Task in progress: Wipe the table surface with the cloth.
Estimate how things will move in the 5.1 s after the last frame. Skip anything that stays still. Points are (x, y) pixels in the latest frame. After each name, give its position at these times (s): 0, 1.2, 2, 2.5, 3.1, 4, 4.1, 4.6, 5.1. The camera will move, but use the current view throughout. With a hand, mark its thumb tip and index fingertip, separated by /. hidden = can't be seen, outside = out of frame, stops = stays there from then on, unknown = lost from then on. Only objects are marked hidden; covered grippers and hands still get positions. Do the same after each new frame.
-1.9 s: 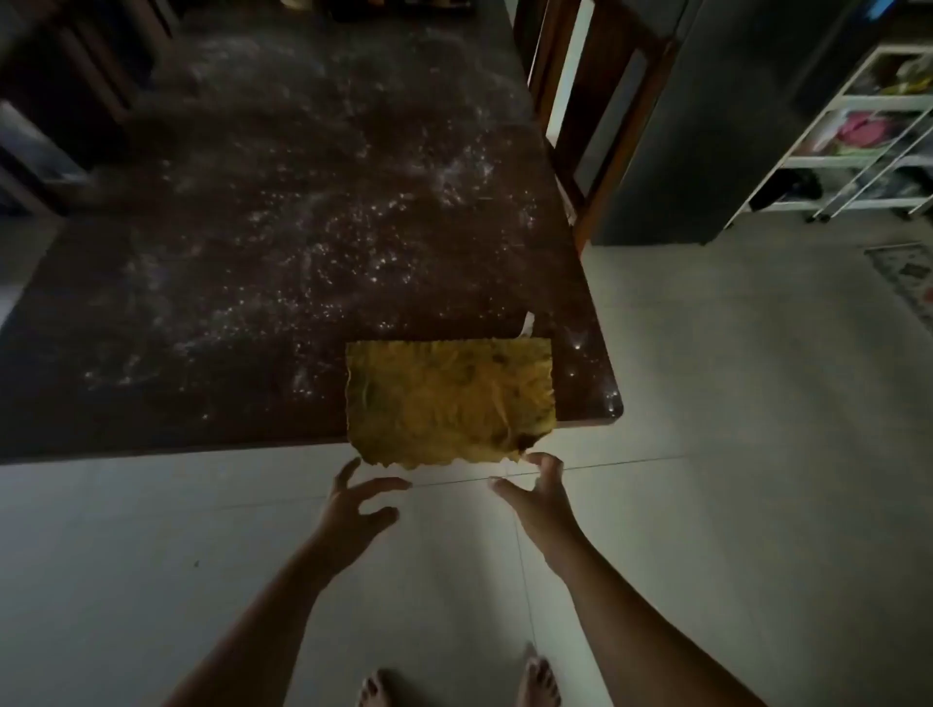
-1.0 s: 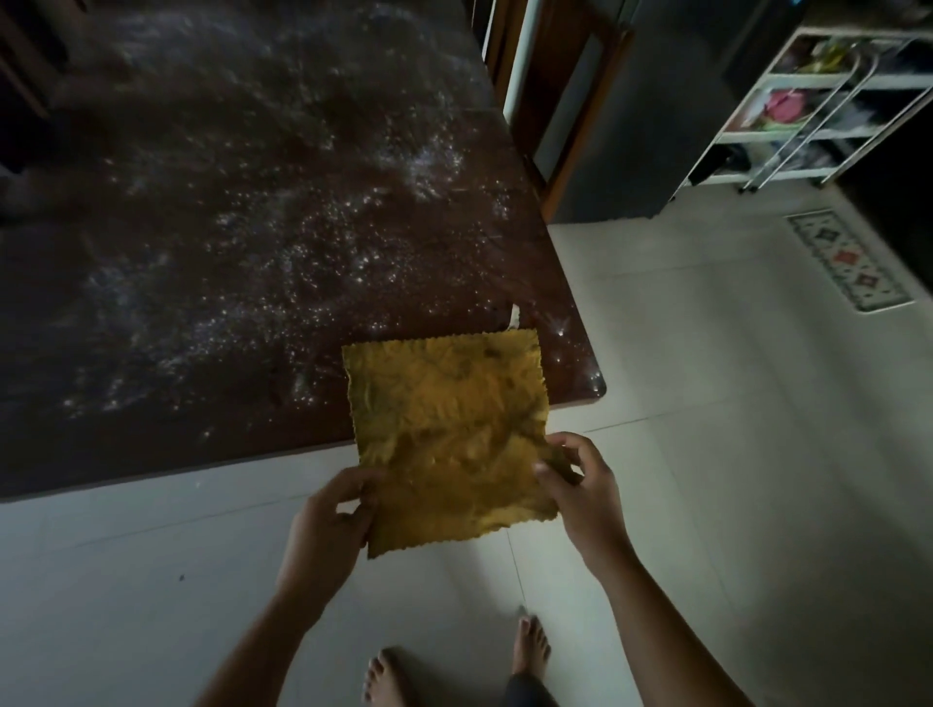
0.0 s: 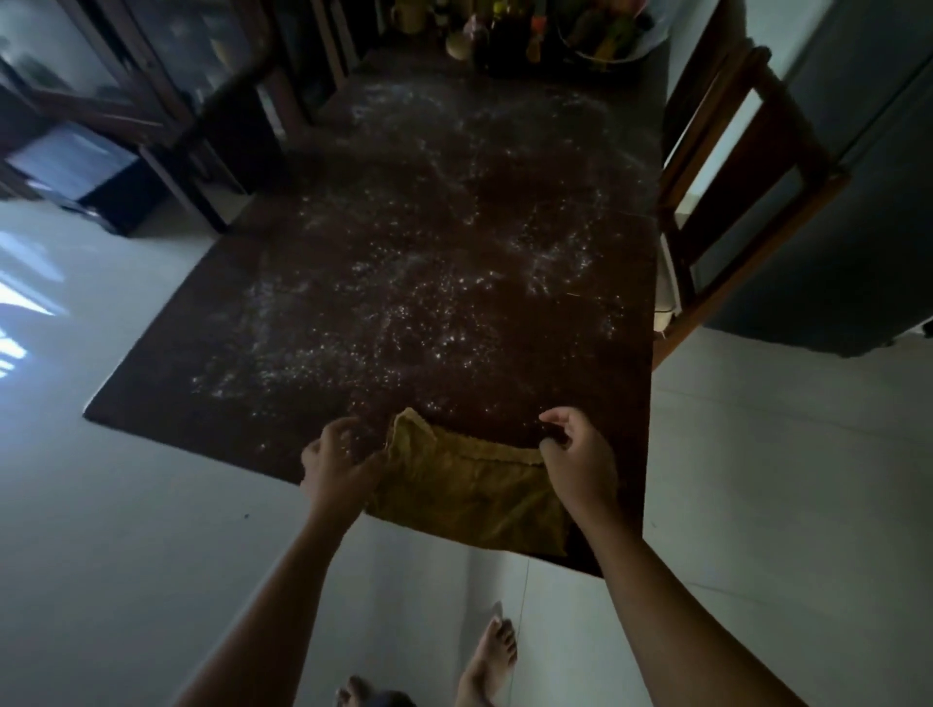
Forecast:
yellow cleaning cloth: (469, 488) (520, 469) (554, 445) (555, 402) (589, 494) (499, 439) (492, 445) (435, 441) (378, 456)
left hand: (386, 449)/(360, 420) (541, 508)/(546, 486) (464, 489)/(458, 432) (463, 494)/(460, 433) (464, 494)/(460, 434) (463, 488)/(440, 426) (463, 487)/(436, 424) (329, 447)/(313, 399) (296, 443)/(281, 399)
right hand: (545, 435)/(540, 414) (561, 451)/(544, 446) (525, 469)/(524, 431) (527, 420)/(524, 387) (564, 523)/(552, 487) (469, 466)/(456, 437) (474, 482)/(457, 457) (424, 472)/(407, 451) (365, 482)/(350, 452)

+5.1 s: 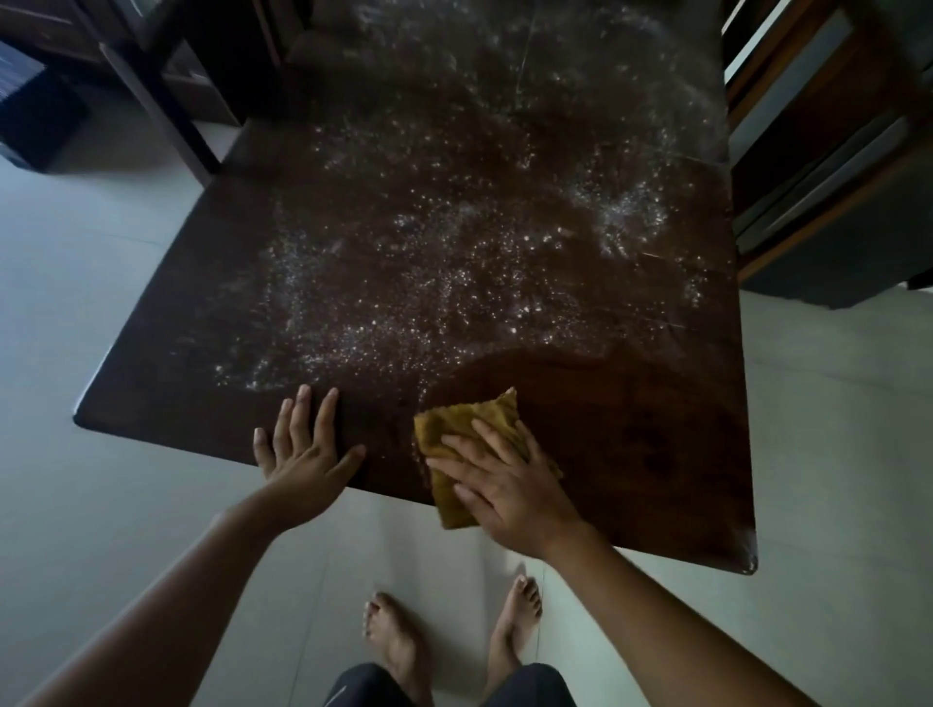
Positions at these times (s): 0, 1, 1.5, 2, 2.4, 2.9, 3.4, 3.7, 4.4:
yellow cleaning cloth: (474, 456) (361, 424) (283, 401) (237, 397) (235, 341) (211, 273) (199, 327) (212, 347) (416, 359)
left hand: (362, 441)/(332, 388) (249, 411)/(215, 358) (209, 410)/(189, 349) (161, 371)/(139, 309) (171, 370)/(135, 311) (118, 383)/(104, 305) (121, 314)/(141, 301) (167, 310)/(164, 276) (238, 365)/(255, 346)
right hand: (457, 485)/(432, 450) (337, 458)/(322, 415) (256, 430)/(238, 392) (213, 423)/(194, 396) (207, 362)/(193, 327) (172, 280)/(175, 247) (176, 344)/(168, 310) (184, 369)/(178, 334) (387, 368)/(398, 335)

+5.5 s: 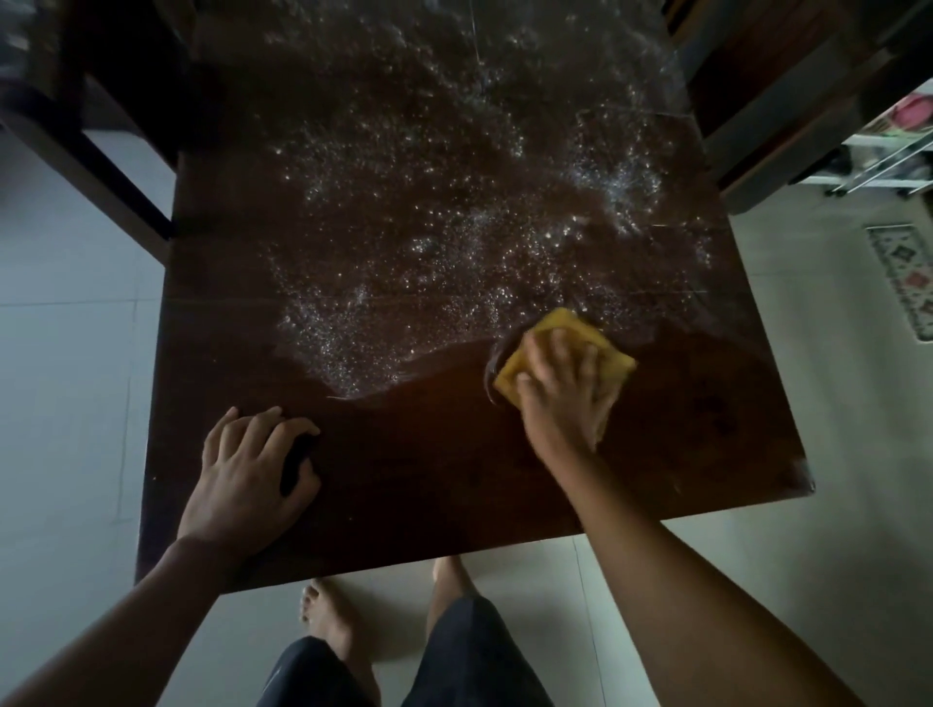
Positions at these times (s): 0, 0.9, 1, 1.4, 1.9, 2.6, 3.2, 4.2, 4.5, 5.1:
yellow cleaning cloth: (564, 373) (417, 481) (460, 473) (370, 505) (320, 335) (242, 315) (229, 296) (629, 368) (654, 372) (718, 384)
left hand: (311, 467)/(309, 432) (275, 442)/(291, 420) (275, 442)/(295, 422) (222, 446)/(232, 424) (206, 454)/(217, 418) (205, 450)/(207, 415) (204, 449)/(203, 417) (429, 393)/(424, 355) (534, 398)/(536, 366) (560, 399)/(554, 366)
right hand: (519, 376)/(528, 333) (410, 532)/(373, 500) (443, 516)/(414, 477) (337, 554)/(310, 509) (274, 357)/(275, 307) (219, 352)/(185, 315) (195, 338)/(163, 301) (598, 391)/(596, 348) (617, 388)/(628, 347) (681, 390)/(700, 354)

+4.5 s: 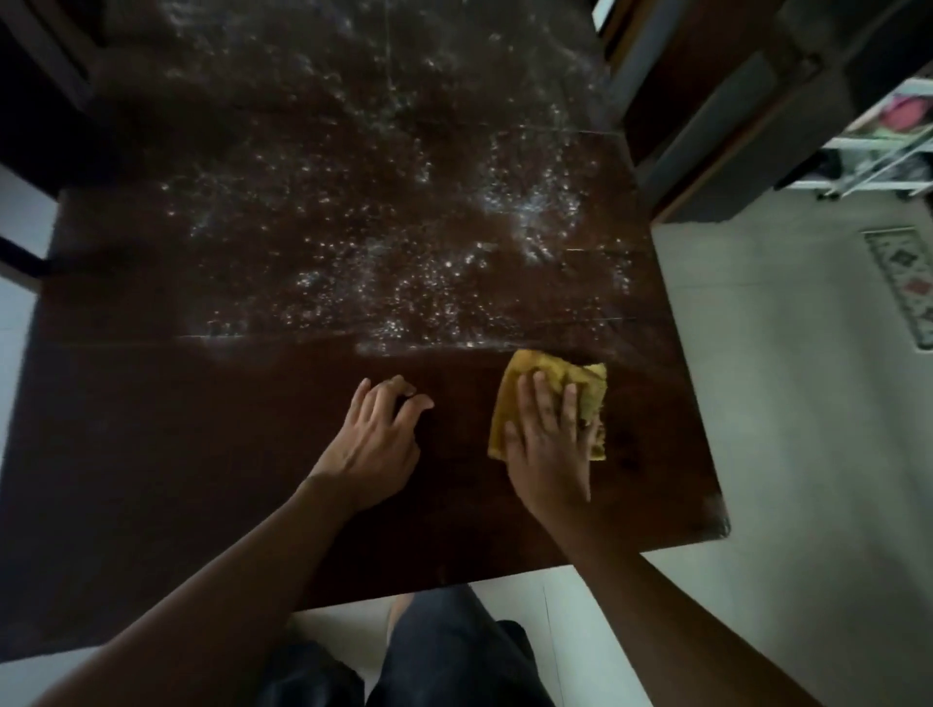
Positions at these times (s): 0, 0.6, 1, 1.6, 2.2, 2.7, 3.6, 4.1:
yellow cleaning cloth: (550, 407) (621, 418) (696, 463) (622, 463) (585, 466) (631, 492) (599, 345) (590, 395)
left hand: (408, 439)/(422, 403) (441, 439)/(444, 401) (454, 463)/(464, 420) (466, 461)/(465, 419) (464, 460)/(460, 419) (458, 455)/(458, 422) stops
right hand: (509, 424)/(527, 379) (581, 425)/(605, 386) (677, 449)/(706, 430) (587, 477)/(580, 434) (513, 459)/(501, 415) (594, 483)/(590, 437) (571, 349)/(570, 311) (565, 418)/(547, 382)

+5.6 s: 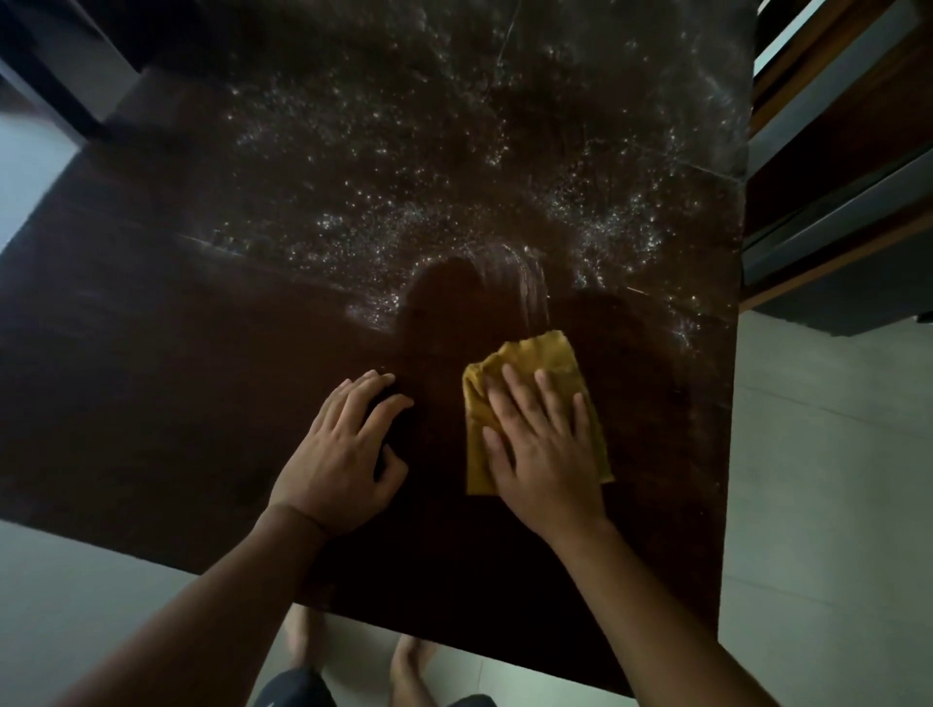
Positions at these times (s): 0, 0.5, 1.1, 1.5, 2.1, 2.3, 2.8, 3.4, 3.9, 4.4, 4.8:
yellow cleaning cloth: (532, 414) (523, 342) (544, 331) (660, 365) (670, 382) (683, 316) (689, 284) (664, 233) (655, 228) (653, 220) (535, 206)
left hand: (392, 452)/(404, 401) (397, 452)/(408, 401) (397, 451)/(409, 401) (399, 451)/(407, 401) (540, 405)/(549, 361) (563, 398)/(574, 346) (554, 388)/(573, 341) (547, 385)/(567, 340) stops
right hand: (489, 432)/(493, 379) (482, 353)/(482, 306) (503, 338)/(504, 293) (624, 346)/(643, 314) (630, 366)/(651, 329) (647, 305)/(665, 270) (654, 285)/(660, 245) (633, 234)/(633, 198) (630, 239)/(612, 206) (637, 236)/(607, 210) (518, 223)/(479, 212)

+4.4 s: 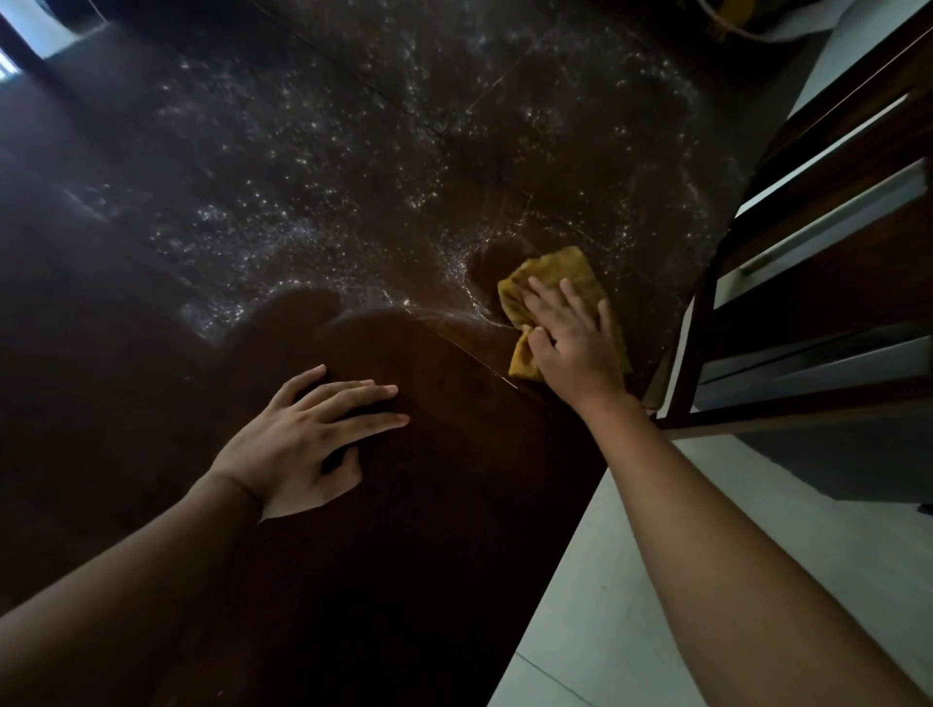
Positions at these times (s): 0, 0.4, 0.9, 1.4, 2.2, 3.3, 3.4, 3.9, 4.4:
yellow cleaning cloth: (561, 315) (439, 262) (396, 240) (434, 288) (500, 362) (415, 325) (428, 291) (438, 420) (269, 487)
left hand: (355, 454)/(402, 415) (353, 453)/(403, 414) (353, 453)/(403, 414) (351, 448)/(398, 409) (352, 448)/(396, 407) (81, 450)/(146, 402) (80, 446)/(146, 400) (57, 444)/(137, 397) (74, 444)/(147, 396)
right hand: (537, 326)/(520, 289) (411, 274)/(378, 251) (392, 260)/(337, 247) (410, 304)/(376, 285) (461, 385)/(450, 332) (374, 324)/(383, 284) (382, 273)/(401, 242) (398, 403)/(413, 367) (218, 507)/(214, 450)

